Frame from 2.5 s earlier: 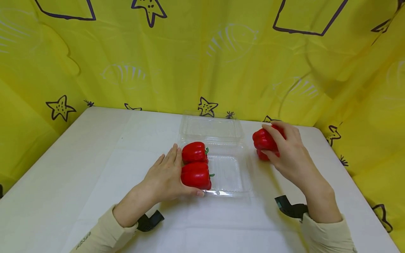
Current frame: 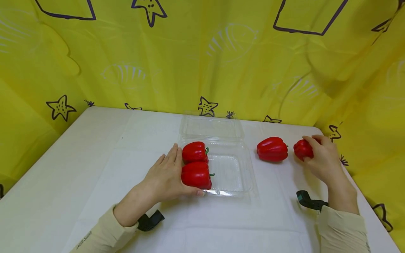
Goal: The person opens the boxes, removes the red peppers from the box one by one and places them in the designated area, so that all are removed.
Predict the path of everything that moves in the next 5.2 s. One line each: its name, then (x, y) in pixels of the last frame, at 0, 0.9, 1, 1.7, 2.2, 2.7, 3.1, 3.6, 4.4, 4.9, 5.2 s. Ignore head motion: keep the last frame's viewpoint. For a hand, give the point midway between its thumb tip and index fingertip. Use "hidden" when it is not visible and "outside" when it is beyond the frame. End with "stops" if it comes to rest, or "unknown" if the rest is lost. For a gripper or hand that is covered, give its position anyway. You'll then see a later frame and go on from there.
right hand: (306, 149) (301, 153) (301, 153) (300, 143) (289, 138) (272, 139) (260, 143) (251, 146) (234, 154) (215, 165) (209, 171)

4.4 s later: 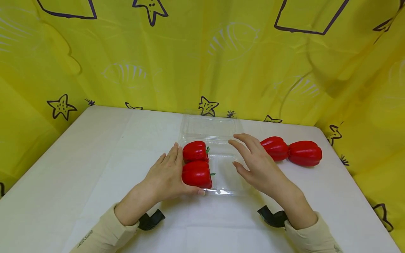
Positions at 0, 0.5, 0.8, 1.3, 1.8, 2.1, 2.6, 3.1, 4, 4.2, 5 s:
red bell pepper: (197, 174) (197, 174) (197, 174) (194, 175) (196, 175) (198, 175) (202, 176) (205, 176) (225, 174) (227, 174) (233, 165)
right hand: (234, 154) (216, 164) (209, 170) (199, 178) (199, 177) (200, 177) (203, 176) (203, 174) (219, 174) (221, 175) (230, 165)

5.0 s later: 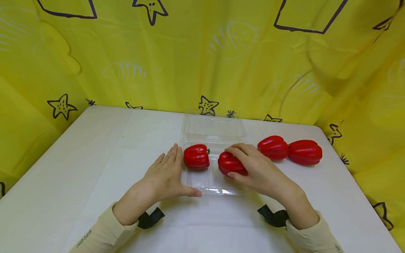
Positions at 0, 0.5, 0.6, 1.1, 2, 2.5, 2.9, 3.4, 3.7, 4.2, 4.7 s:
red bell pepper: (234, 164) (244, 158) (248, 156) (260, 154) (277, 167) stops
right hand: (230, 165) (242, 157) (245, 155) (258, 154) (272, 167) (272, 171) (271, 172) (275, 173) stops

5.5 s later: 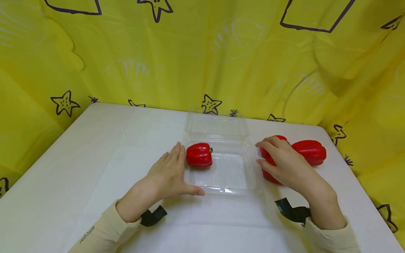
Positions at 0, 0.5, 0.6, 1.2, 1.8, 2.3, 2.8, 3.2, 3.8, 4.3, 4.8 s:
small red bell pepper: (199, 155) (199, 155) (199, 155) (199, 155) (199, 155) (199, 155) (201, 157) (202, 159) (202, 161) (203, 161) (206, 160)
right hand: (260, 157) (234, 155) (232, 155) (222, 155) (205, 161) (201, 162) (201, 159) (201, 161) stops

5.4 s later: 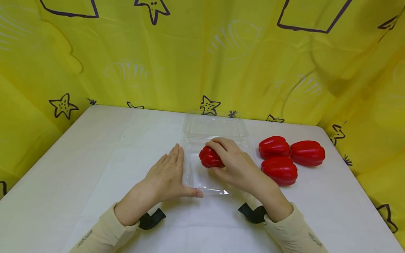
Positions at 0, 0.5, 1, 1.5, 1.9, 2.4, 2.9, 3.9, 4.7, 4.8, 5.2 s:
small red bell pepper: (212, 156) (225, 152) (244, 150) (259, 150) (270, 150) (284, 150) (298, 152) (313, 162) (313, 167) stops
right hand: (212, 158) (226, 153) (244, 152) (259, 151) (269, 152) (283, 152) (297, 153) (313, 163) (309, 170) stops

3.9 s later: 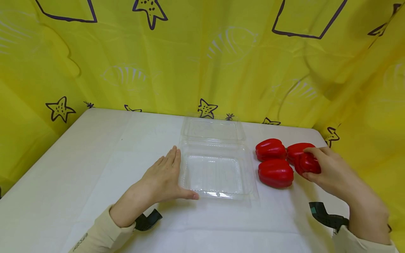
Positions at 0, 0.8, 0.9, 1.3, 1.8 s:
small red bell pepper: (309, 164) (309, 169) (308, 169) (307, 171) (307, 174)
right hand: (308, 164) (305, 172) (305, 172) (304, 174) (305, 176)

